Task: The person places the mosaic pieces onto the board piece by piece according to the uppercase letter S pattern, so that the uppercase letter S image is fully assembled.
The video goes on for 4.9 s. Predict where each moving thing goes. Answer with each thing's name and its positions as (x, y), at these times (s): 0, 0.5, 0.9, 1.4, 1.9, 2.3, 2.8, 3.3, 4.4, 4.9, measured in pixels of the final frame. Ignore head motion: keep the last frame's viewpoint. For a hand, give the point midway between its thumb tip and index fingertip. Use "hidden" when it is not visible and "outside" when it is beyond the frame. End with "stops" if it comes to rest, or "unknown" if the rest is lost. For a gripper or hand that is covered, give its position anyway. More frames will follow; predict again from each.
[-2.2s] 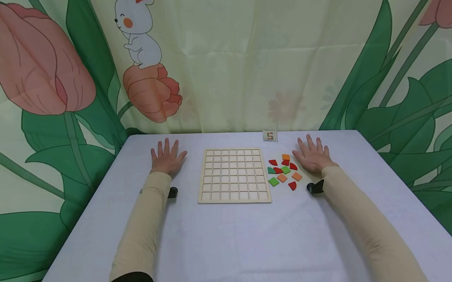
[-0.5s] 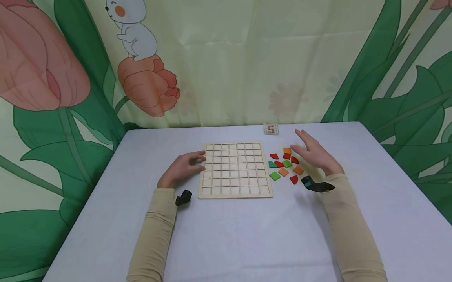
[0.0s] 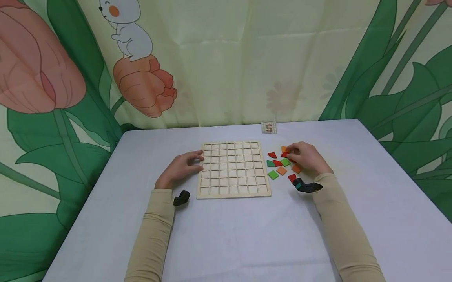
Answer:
red quarter-circle tile: (284, 155) (285, 153) (284, 153) (283, 154) (283, 155) (280, 152) (252, 155) (240, 151) stops
right hand: (289, 154) (288, 154) (287, 154) (287, 155) (285, 156) (281, 154) (252, 158) (241, 151) stops

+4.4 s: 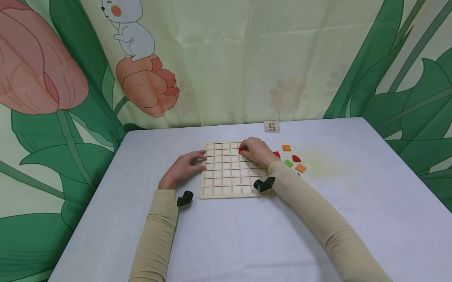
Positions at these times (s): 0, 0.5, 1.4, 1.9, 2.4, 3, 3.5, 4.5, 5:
orange square tile: (286, 147) (286, 147) (286, 147) (286, 147) (286, 147) (284, 147) (283, 147) (258, 147) (244, 149)
right hand: (243, 151) (242, 151) (274, 142) (294, 145) (291, 147) (286, 148) (285, 147) (259, 147) (246, 148)

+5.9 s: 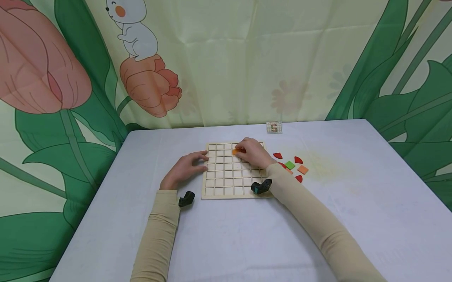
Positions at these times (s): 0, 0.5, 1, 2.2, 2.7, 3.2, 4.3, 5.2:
right hand: (238, 152) (237, 152) (239, 149) (295, 152) (294, 156) (284, 155) (280, 146) (277, 150)

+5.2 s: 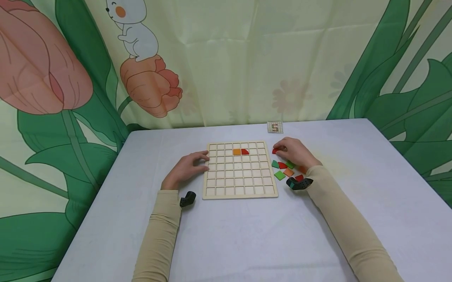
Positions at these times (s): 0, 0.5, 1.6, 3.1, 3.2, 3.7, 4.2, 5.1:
red quarter-circle tile: (275, 151) (247, 147) (229, 153) stops
right hand: (277, 150) (248, 149) (230, 152) (251, 145) (256, 145) (287, 155) (292, 165) (288, 161)

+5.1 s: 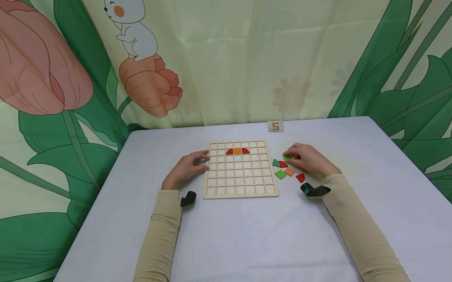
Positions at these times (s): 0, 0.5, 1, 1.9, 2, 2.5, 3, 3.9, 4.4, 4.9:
light green square tile: (287, 157) (273, 151) (245, 156) (229, 158) stops
right hand: (288, 159) (274, 152) (245, 157) (231, 157) (231, 157) (230, 158) (230, 158) (260, 154) (281, 153) (279, 160)

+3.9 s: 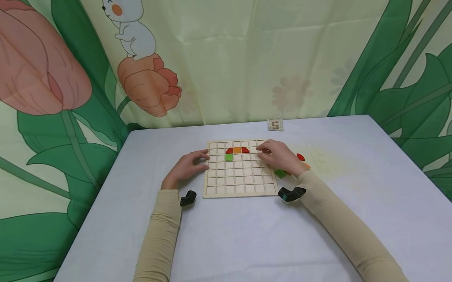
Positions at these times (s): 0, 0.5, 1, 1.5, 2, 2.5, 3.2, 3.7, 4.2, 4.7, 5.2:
right hand: (260, 153) (281, 152) (279, 159) stops

